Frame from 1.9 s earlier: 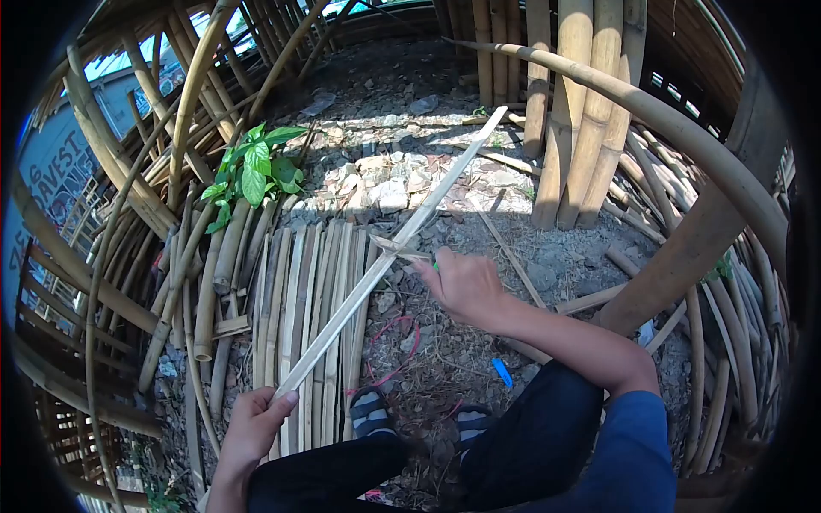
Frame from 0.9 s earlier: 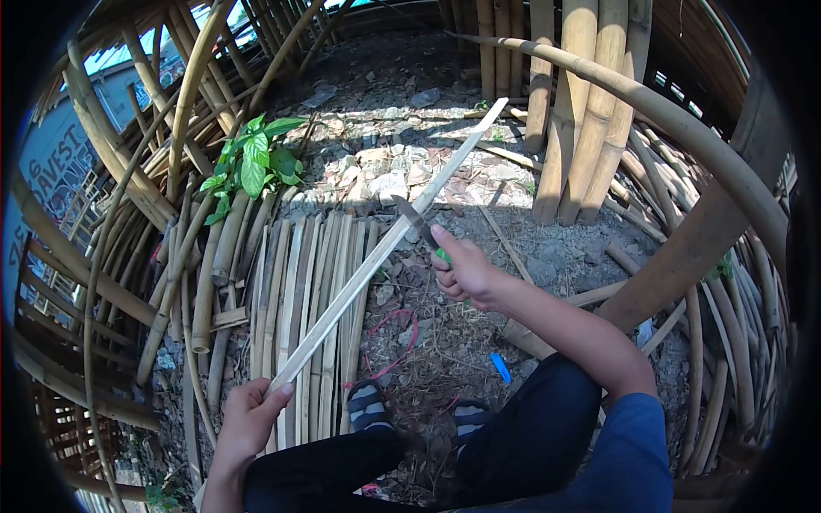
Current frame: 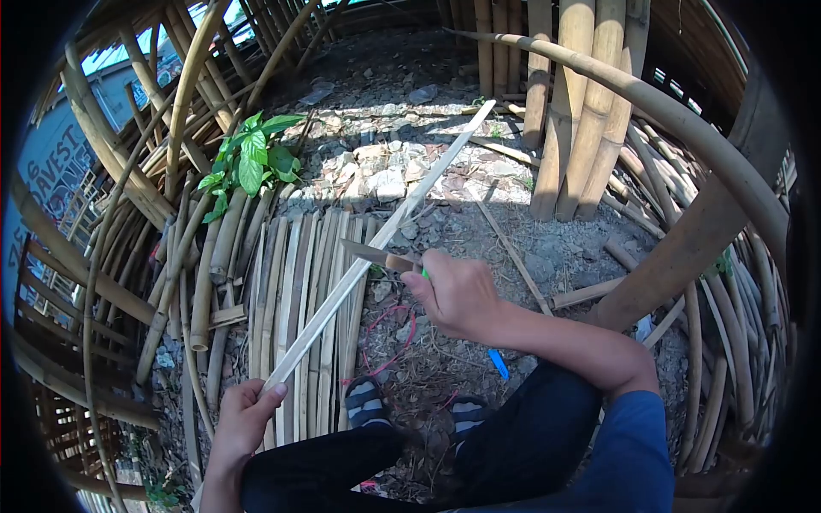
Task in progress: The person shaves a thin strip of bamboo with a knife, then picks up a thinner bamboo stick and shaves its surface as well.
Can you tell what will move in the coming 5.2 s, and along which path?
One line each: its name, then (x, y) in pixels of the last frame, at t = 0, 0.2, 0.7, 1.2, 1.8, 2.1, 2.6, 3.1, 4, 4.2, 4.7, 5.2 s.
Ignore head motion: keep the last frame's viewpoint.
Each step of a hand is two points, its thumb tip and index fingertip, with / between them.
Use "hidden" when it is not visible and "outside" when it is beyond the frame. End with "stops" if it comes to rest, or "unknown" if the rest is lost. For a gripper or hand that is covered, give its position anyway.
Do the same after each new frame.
long flat bamboo strip: (359, 268) (361, 268) (352, 281) (352, 275) (336, 279) (348, 277) (354, 271) (342, 261) (339, 272) (342, 266) (317, 267) (315, 263)
green-handled knife: (395, 263) (407, 236) (451, 193) (401, 236) (439, 226) (378, 279) (406, 225) (399, 241) (464, 193) (413, 229) (351, 304) (323, 306)
left hand: (283, 384)/(277, 410) (282, 389)/(275, 415) (280, 398)/(269, 424) (278, 391)/(270, 415) (271, 394)/(264, 416) (276, 392)/(271, 414) (278, 390)/(272, 414) (269, 390)/(269, 412) (269, 393)/(264, 416) (270, 391)/(265, 415) (275, 337)/(275, 367) (280, 331)/(282, 354)
right hand: (405, 274)/(432, 275) (412, 263)/(436, 258) (437, 252)/(459, 252) (392, 296)/(419, 284) (442, 235)/(463, 250) (386, 290)/(414, 287) (412, 238)/(439, 239) (412, 252)/(436, 264) (473, 202)/(483, 214) (421, 238)/(442, 251) (351, 327)/(383, 323) (322, 319)/(363, 314)

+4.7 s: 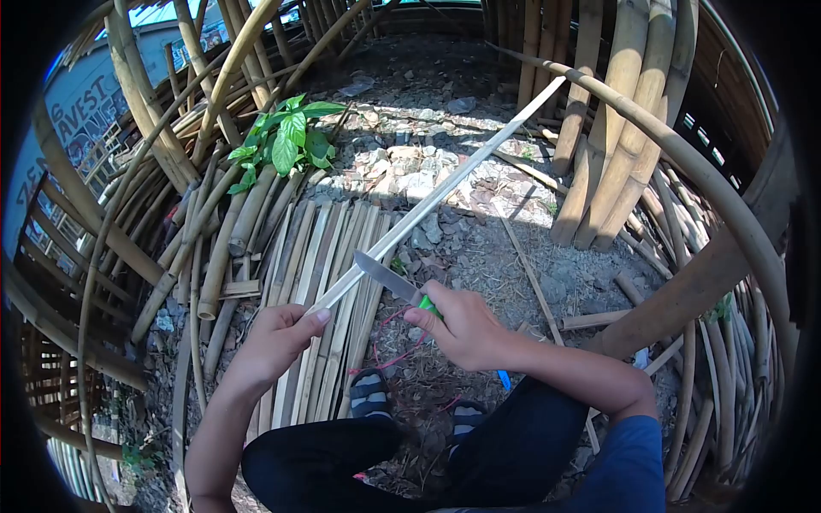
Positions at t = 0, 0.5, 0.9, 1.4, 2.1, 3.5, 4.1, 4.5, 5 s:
long flat bamboo strip: (378, 251) (379, 247) (365, 245) (379, 237) (373, 268) (402, 246) (407, 239) stops
green-handled knife: (407, 291) (380, 289) (444, 214) (413, 262) (377, 314) (457, 225) (499, 197) (465, 220) (496, 197)
left hand: (325, 313)/(317, 343) (335, 307)/(329, 330) (316, 314)/(313, 338) (317, 318)/(314, 349) (328, 322)/(323, 349) (315, 343)/(303, 364) (302, 353)/(288, 379) stops
right hand: (407, 311)/(430, 313) (380, 300)/(413, 303) (439, 232)/(460, 254) (414, 275)/(444, 283) (380, 320)/(412, 327) (459, 238)/(481, 257) (498, 212)/(514, 233) (481, 227)/(495, 256) (492, 218)/(509, 242)

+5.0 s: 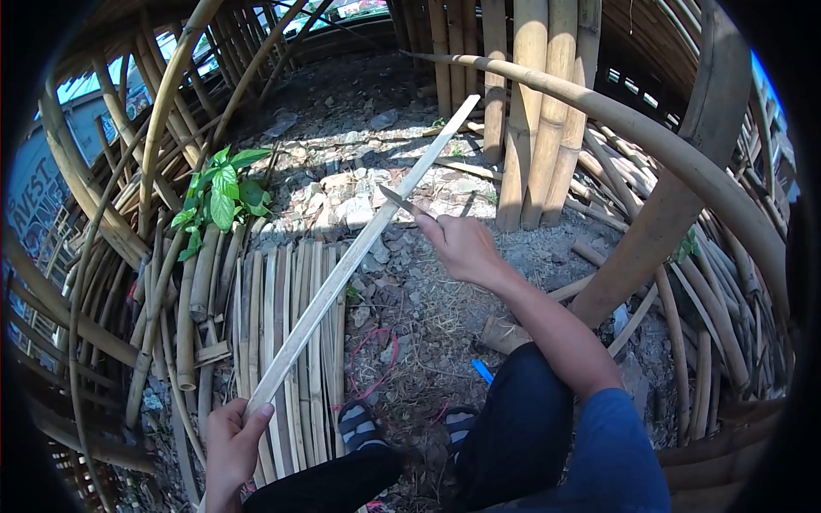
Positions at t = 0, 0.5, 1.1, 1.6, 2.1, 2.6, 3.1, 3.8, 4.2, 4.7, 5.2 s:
long flat bamboo strip: (337, 280) (341, 278) (341, 277) (339, 278) (341, 281) (337, 278) (339, 274) (310, 273) (248, 354) (259, 353) (278, 368)
green-handled knife: (413, 209) (398, 238) (401, 236) (425, 219) (414, 221) (445, 194) (388, 290) (448, 221) (454, 220) (494, 212) (499, 201)
left hand: (270, 405)/(263, 430) (270, 406)/(265, 432) (271, 407)/(269, 427) (270, 405)/(266, 428) (270, 401)/(266, 423) (264, 409)/(263, 429) (270, 405)/(269, 427) (249, 401)/(240, 425) (232, 437)/(210, 453) (229, 494)/(203, 504) (241, 497)/(220, 512)
right hand: (412, 231)/(439, 249) (409, 248)/(436, 268) (414, 244)/(440, 265) (419, 236)/(445, 255) (418, 233)/(443, 246) (445, 208)/(462, 227) (397, 296)/(424, 286) (444, 235)/(462, 249) (451, 232)/(469, 250) (495, 220)/(497, 246) (505, 206)/(493, 228)

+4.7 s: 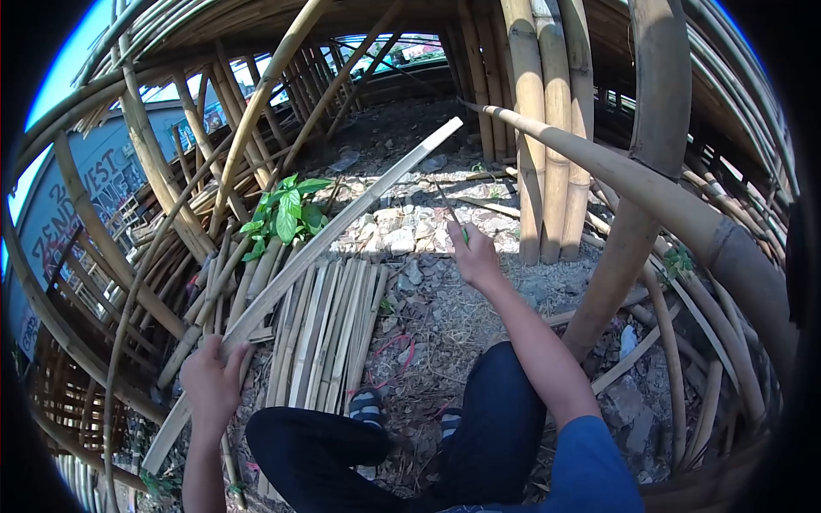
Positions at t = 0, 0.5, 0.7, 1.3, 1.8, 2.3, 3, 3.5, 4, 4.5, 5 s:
long flat bamboo strip: (294, 268) (302, 285) (310, 297) (346, 277) (354, 298) (369, 287) (350, 287) (345, 282) (353, 278) (354, 284) (352, 300)
green-handled knife: (455, 219) (459, 213) (465, 226) (459, 209) (439, 233) (410, 242) (361, 299) (383, 260) (384, 259) (407, 236) (394, 262)
left hand: (243, 345)/(221, 355) (248, 356)/(227, 370) (256, 361)/(237, 374) (279, 336)/(264, 348) (279, 329)/(270, 345) (351, 321)/(338, 323) (334, 312)/(331, 327) (327, 314)/(323, 329) (321, 322)/(319, 339) (318, 332)/(314, 347) (319, 341)/(317, 358)
right hand: (451, 223)/(463, 246) (458, 213)/(461, 234) (466, 234)/(470, 256) (449, 210)/(450, 233) (427, 237)/(429, 246) (399, 246)/(401, 257) (361, 306)/(377, 304) (382, 267)/(400, 270) (384, 265)/(404, 263) (406, 242)/(427, 244) (394, 269)/(415, 275)

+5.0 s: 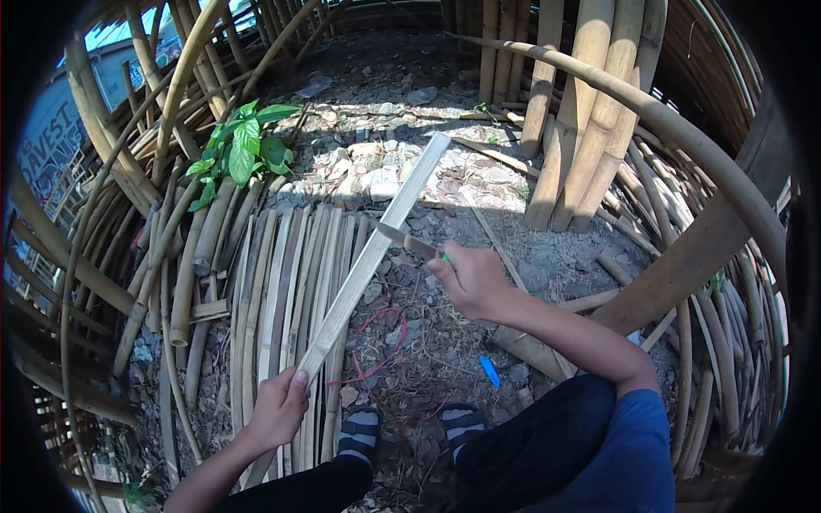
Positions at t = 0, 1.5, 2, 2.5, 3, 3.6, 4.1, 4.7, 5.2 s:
long flat bamboo strip: (346, 301) (367, 317) (340, 292) (340, 294) (340, 292) (337, 295) (343, 308) (324, 305) (322, 295)
green-handled knife: (423, 249) (543, 158) (369, 305) (378, 283) (390, 266) (407, 255) (448, 200) (552, 177) (498, 265)
left hand: (303, 372)/(302, 397) (303, 388)/(302, 414) (302, 356)/(307, 386) (310, 355)/(303, 380) (308, 356)/(302, 382) (304, 361)/(298, 386) (309, 372)/(299, 395) (295, 372)/(290, 396) (294, 350)/(294, 380)
right hand: (428, 264)/(453, 270) (549, 161)/(540, 191) (372, 319)/(404, 315) (378, 302)/(411, 293) (388, 284)/(422, 271) (406, 268)/(441, 261) (447, 216)/(472, 227) (550, 171)/(549, 201) (502, 255)/(489, 276)

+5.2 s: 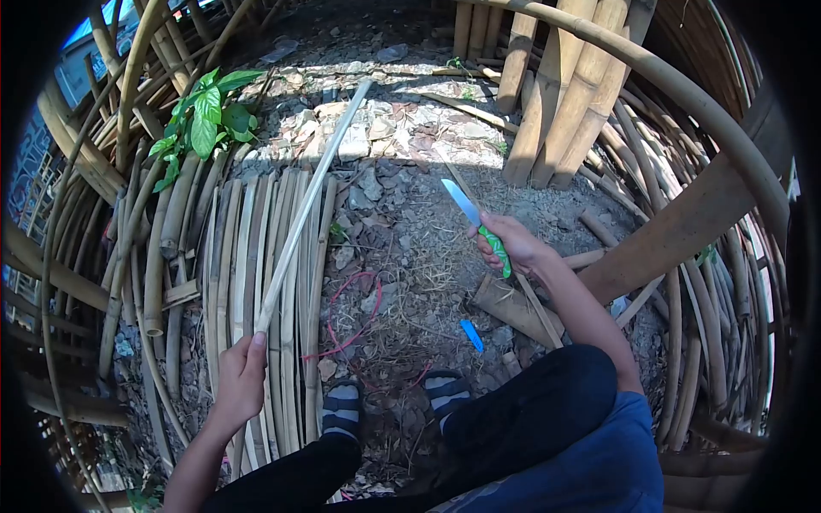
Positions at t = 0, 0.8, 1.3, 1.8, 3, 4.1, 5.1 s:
long flat bamboo strip: (282, 267) (331, 277) (326, 277) stops
green-handled knife: (477, 223) (479, 313) (513, 271) (515, 279) (526, 278) (515, 285) (537, 259)
left hand: (257, 333)/(261, 365) (328, 326)/(318, 351) (325, 325)/(316, 352) (325, 327)/(314, 355) (320, 331)/(309, 358) (322, 333)/(313, 360) (322, 332)/(316, 359)
right hand: (482, 212)/(467, 235) (473, 310)/(475, 310) (517, 264)/(522, 269) (513, 271)/(517, 276) (530, 265)/(532, 272) (518, 269)/(520, 277) (549, 252)/(552, 270)

